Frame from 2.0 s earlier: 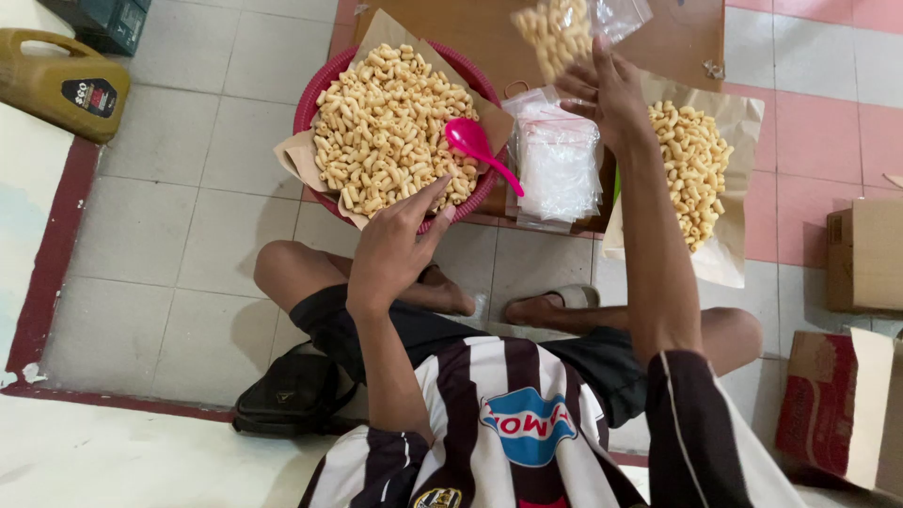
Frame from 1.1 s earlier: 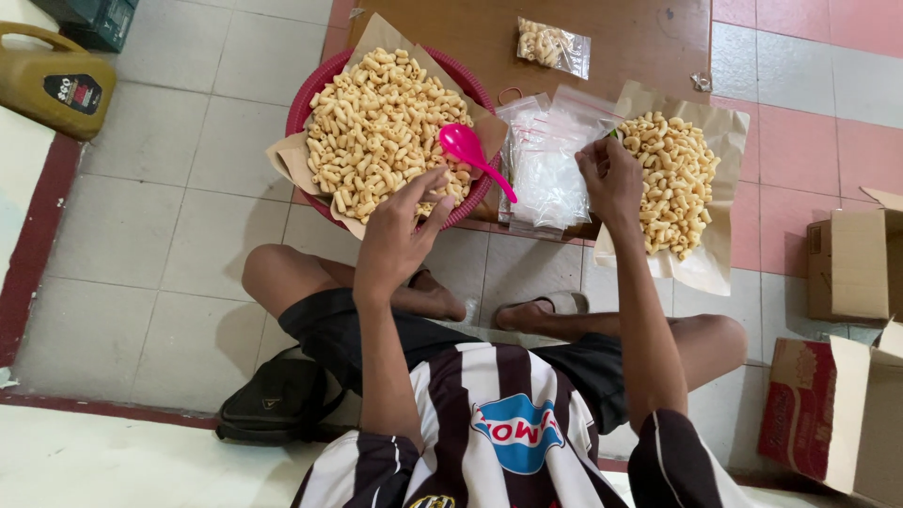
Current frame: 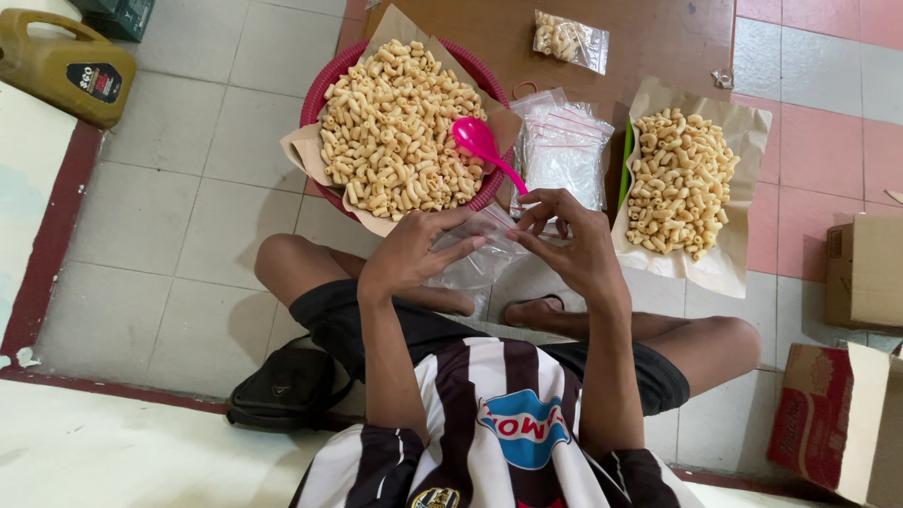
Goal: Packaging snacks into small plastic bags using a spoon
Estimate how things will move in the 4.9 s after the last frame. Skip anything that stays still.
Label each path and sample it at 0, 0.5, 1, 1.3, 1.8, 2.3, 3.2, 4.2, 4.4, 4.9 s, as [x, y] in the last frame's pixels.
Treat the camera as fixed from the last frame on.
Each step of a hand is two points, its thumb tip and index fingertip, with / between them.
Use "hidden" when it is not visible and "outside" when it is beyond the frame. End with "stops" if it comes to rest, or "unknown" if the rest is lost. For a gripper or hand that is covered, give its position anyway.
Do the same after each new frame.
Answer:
clear zip plastic bag: [477, 247] [481, 253] [484, 284] [487, 311] [503, 331] [522, 367] [492, 374] [515, 273] [511, 271] [426, 213]
left hand: [484, 245]/[492, 234] [496, 242]/[497, 219] [501, 238]/[515, 223] [506, 255]/[508, 243] [506, 290]/[507, 272] [517, 297]/[515, 297] [502, 294]/[506, 302] [524, 326]/[561, 204] [525, 324]/[560, 224] [464, 257]/[442, 165]
right hand: [510, 236]/[519, 203] [519, 239]/[518, 224] [521, 245]/[518, 240] [517, 257]/[517, 251] [514, 272]/[514, 268] [529, 302]/[529, 300] [543, 330]/[539, 320] [536, 287]/[542, 285] [538, 295]/[540, 295] [542, 216]/[531, 201]

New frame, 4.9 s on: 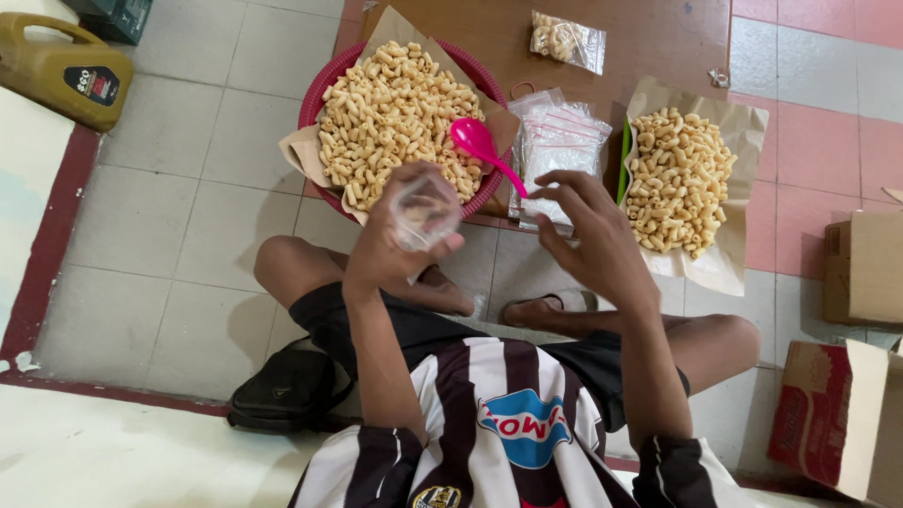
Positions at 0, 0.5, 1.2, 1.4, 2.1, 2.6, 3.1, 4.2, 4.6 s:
clear zip plastic bag: [425, 214] [389, 198] [387, 200] [389, 199] [391, 198] stops
pink plastic spoon: [481, 145] [479, 144] [497, 133] [493, 131] [484, 140] [490, 146] [480, 149] stops
left hand: [463, 259]/[440, 167] [436, 237]/[377, 144] [430, 217]/[380, 148] [433, 217]/[380, 152] [436, 218]/[385, 157] [442, 217]/[387, 149] [441, 218]/[388, 151] [441, 212]/[375, 147] [445, 217]/[376, 147]
right hand: [540, 216]/[529, 202] [510, 179]/[508, 159] [518, 141]/[527, 142] [517, 140]/[521, 144] [502, 146]/[517, 156] [507, 151]/[515, 152] [499, 155]/[504, 160] [509, 160]/[517, 165] [506, 162]/[514, 166]

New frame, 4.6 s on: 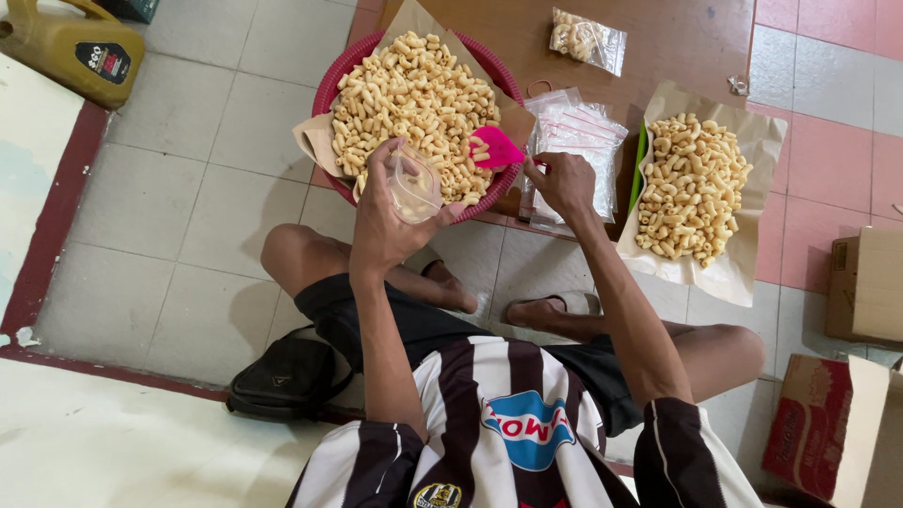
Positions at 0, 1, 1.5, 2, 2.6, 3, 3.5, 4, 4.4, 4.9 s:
clear zip plastic bag: [413, 186] [411, 186] [411, 185] [414, 185] [415, 186] [415, 185] [410, 184] [416, 185] [422, 182] [435, 180]
pink plastic spoon: [504, 150] [493, 149] [495, 148] [503, 155] [499, 160] [494, 153] [489, 150] [496, 159] [510, 139] [473, 155]
right hand: [523, 160]/[530, 165] [512, 157]/[519, 160] [515, 157]/[523, 162] [520, 164]/[527, 170] [521, 167]/[526, 174] [510, 165]/[518, 169] [508, 160]/[514, 165] [518, 167]/[525, 176] [533, 154]/[540, 156] [519, 185]/[521, 173]

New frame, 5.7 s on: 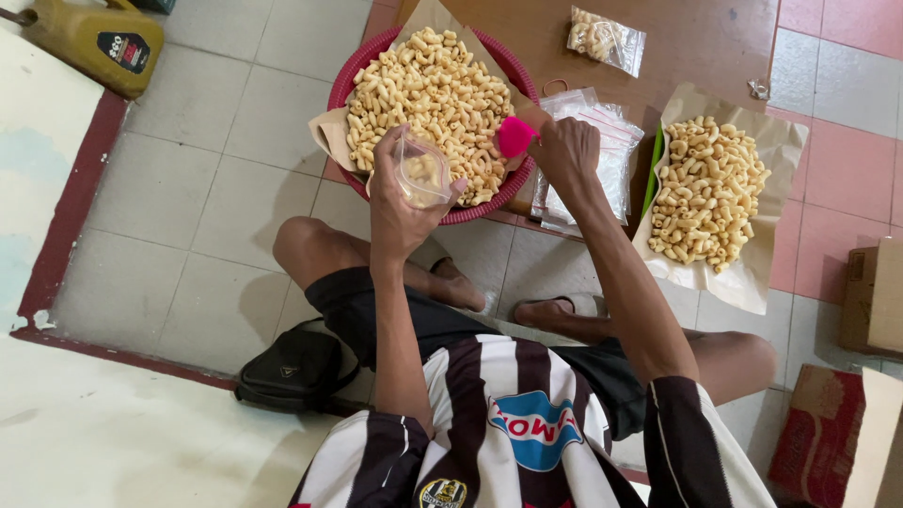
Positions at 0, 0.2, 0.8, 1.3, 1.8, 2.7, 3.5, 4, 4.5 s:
clear zip plastic bag: [422, 172] [422, 170] [429, 173] [430, 172] [431, 172] [430, 170] [437, 172] [450, 172] [421, 166]
left hand: [466, 184]/[398, 123] [466, 186]/[400, 124] [474, 188]/[408, 124] [475, 187]/[409, 124] [475, 188]/[411, 125] [476, 188]/[410, 122] [478, 189]/[417, 124] [491, 188]/[433, 127] [464, 174]/[395, 118]
right hand: [534, 143]/[548, 149] [527, 143]/[535, 147] [546, 150]/[553, 155] [531, 157]/[539, 158] [542, 152]/[549, 158] [539, 162]/[544, 167] [547, 159]/[551, 165] [542, 172]/[551, 167] [551, 150]/[570, 156]

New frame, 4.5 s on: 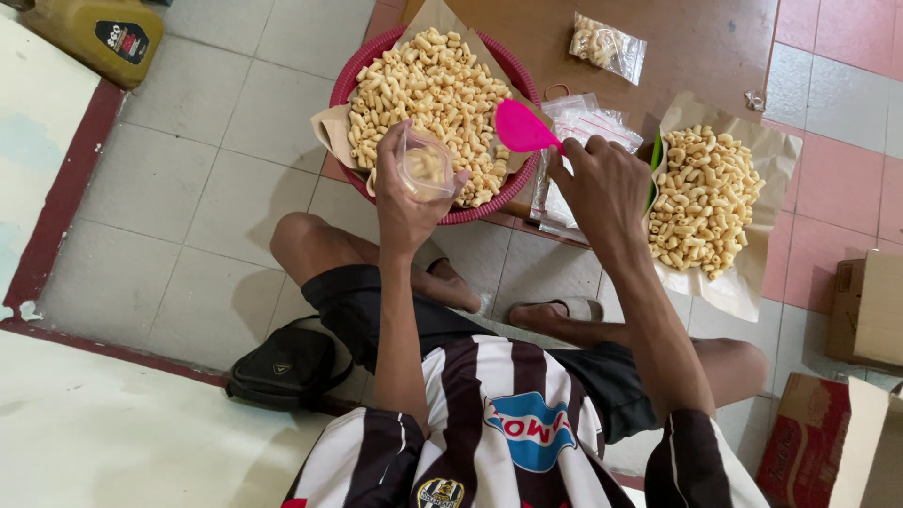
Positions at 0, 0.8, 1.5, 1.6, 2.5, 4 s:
pink plastic spoon: [532, 131] [508, 145] [529, 143] [531, 137] [535, 135] [521, 164]
left hand: [467, 174]/[400, 116] [481, 184]/[422, 118] [482, 181]/[422, 123] [481, 182]/[423, 126] [469, 176]/[401, 122] [472, 178]/[410, 123]
right hand: [552, 154]/[571, 160] [526, 157]/[532, 166] [552, 154]/[558, 160] [558, 153]/[563, 154] [558, 143]/[580, 145] [539, 167]/[552, 173]

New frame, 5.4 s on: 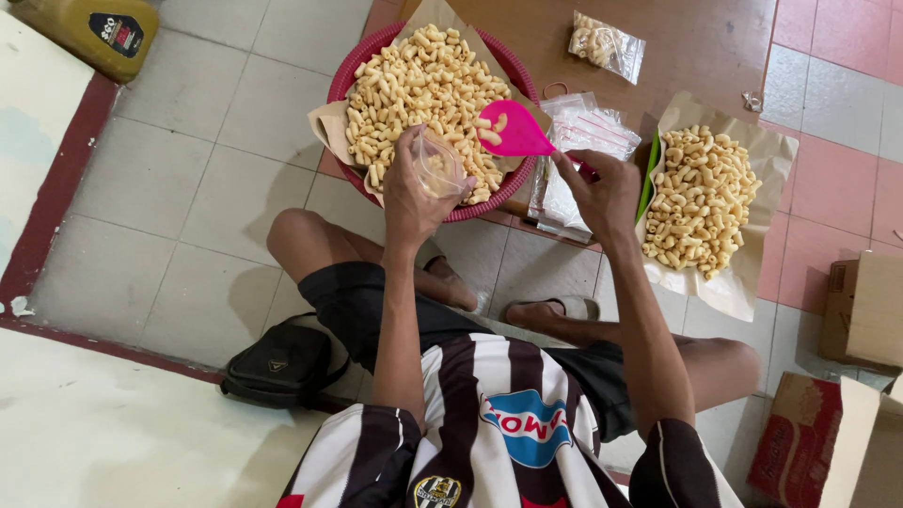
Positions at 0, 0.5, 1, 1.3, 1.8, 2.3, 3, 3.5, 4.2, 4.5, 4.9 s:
clear zip plastic bag: [439, 167] [439, 167] [421, 166] [423, 164] [417, 167] [416, 167] [416, 167] [423, 167] [443, 168] stops
pink plastic spoon: [526, 135] [492, 155] [499, 165] [499, 152] [516, 149] [499, 145] [496, 149] [512, 164] [535, 163] [555, 146] [510, 167]
left hand: [479, 179]/[419, 121] [481, 179]/[420, 119] [465, 176]/[400, 120] [465, 177]/[403, 122] [461, 176]/[399, 122] [461, 176]/[396, 121] [460, 177]/[397, 123] [465, 178]/[402, 121] [482, 181]/[423, 120] [492, 185]/[434, 124] [490, 183]/[432, 123]
right hand: [551, 156]/[560, 157] [530, 187]/[539, 171] [527, 171]/[525, 166] [515, 142]/[518, 150] [536, 140]/[529, 149] [519, 145]/[510, 149] [526, 145]/[511, 148] [549, 165]/[533, 166] [575, 172]/[558, 170] [615, 160]/[592, 154] [527, 199]/[529, 178]

